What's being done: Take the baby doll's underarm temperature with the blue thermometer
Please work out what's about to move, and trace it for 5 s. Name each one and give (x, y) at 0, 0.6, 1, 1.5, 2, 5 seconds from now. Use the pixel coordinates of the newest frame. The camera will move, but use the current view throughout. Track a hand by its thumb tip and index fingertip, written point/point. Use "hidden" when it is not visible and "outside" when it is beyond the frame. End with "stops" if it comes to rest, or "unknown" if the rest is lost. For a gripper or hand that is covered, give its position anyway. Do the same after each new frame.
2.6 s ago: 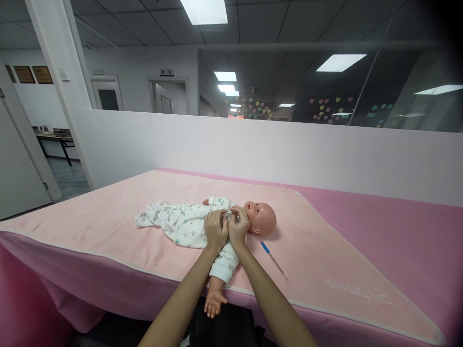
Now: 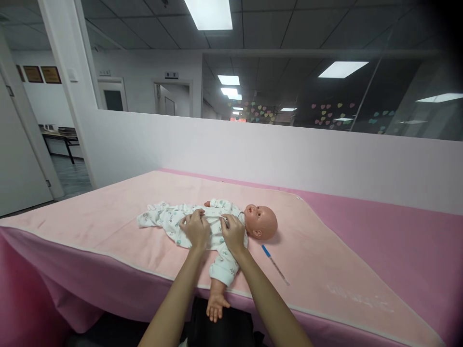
white patterned baby onesie: (203, 228) (202, 227) (203, 228) (202, 228) (203, 227) (240, 239)

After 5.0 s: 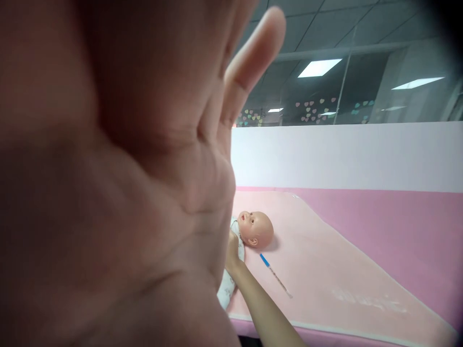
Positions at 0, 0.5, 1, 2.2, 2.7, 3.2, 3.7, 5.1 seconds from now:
blue-tipped thermometer: (275, 275) (275, 275) (275, 275) (243, 227) (234, 224) (226, 222) (219, 219) hidden
baby doll: (242, 236) (242, 236) (242, 236) (209, 241) stops
white patterned baby onesie: (233, 253) (222, 265) (195, 253) (193, 244) (195, 247) stops
right hand: (220, 232)/(212, 228) (219, 231)/(213, 229) (219, 231)/(214, 226) (254, 233)/(252, 235) (231, 216)/(229, 218) (226, 214)/(225, 216) (226, 218)/(225, 217) (224, 226)/(220, 228)

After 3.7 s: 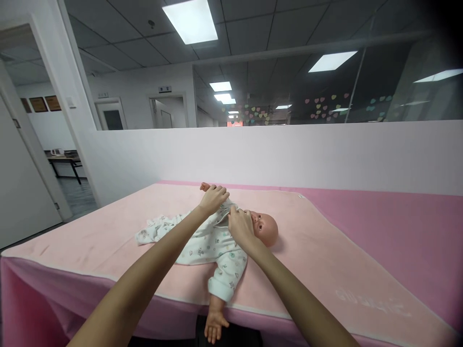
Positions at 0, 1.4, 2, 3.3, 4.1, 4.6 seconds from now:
left hand: (220, 198)/(224, 199) (212, 218)/(221, 212) (211, 219)/(217, 210) stops
right hand: (232, 215)/(231, 215) (230, 223)/(226, 225) (254, 210)/(252, 211) (265, 214)/(261, 214) stops

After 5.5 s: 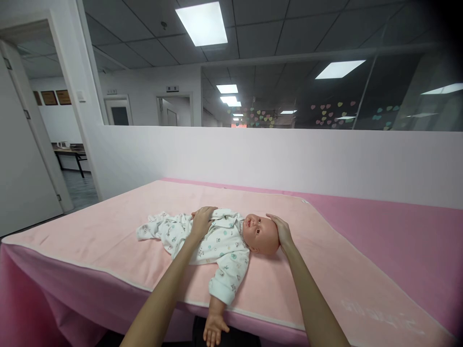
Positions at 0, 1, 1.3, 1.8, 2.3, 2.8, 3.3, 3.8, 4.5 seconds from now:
left hand: (213, 218)/(219, 210) (212, 219)/(218, 209) (212, 219)/(218, 210) (212, 219)/(219, 210) (212, 219)/(218, 209) (212, 219)/(219, 210) (216, 216)/(220, 207) (227, 217)/(228, 211) (235, 223)/(234, 218)
right hand: (271, 217)/(266, 215) (270, 216)/(268, 214) (270, 216)/(266, 217) (270, 217)/(266, 217) (272, 216)/(270, 214) (278, 220)/(274, 218) (286, 225)/(282, 222) (228, 255)/(229, 257) (236, 250)/(233, 254)

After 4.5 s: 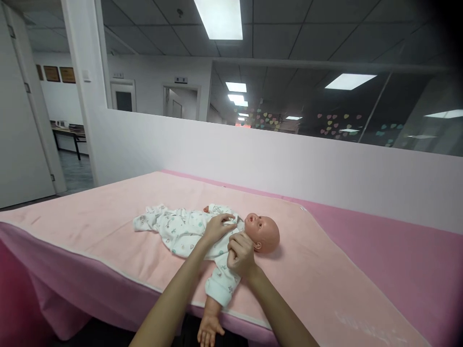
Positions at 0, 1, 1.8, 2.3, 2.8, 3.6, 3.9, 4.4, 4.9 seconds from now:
blue-tipped thermometer: hidden hidden (238, 205) (252, 234) (275, 274) stops
left hand: (235, 224)/(234, 218) (230, 220)/(233, 219) (228, 218)/(232, 217) (229, 220)/(232, 214) (231, 219)/(235, 214) (227, 218)/(235, 216) (229, 220)/(235, 220) (229, 222)/(235, 223) (232, 224)/(235, 225)
right hand: (234, 252)/(231, 255) (233, 217)/(235, 216) (265, 213)/(265, 207) (272, 240)/(270, 238) (284, 286)/(282, 284) (237, 226)/(235, 220) (236, 226)/(234, 223) (236, 225)/(233, 226) (236, 226)/(237, 222)

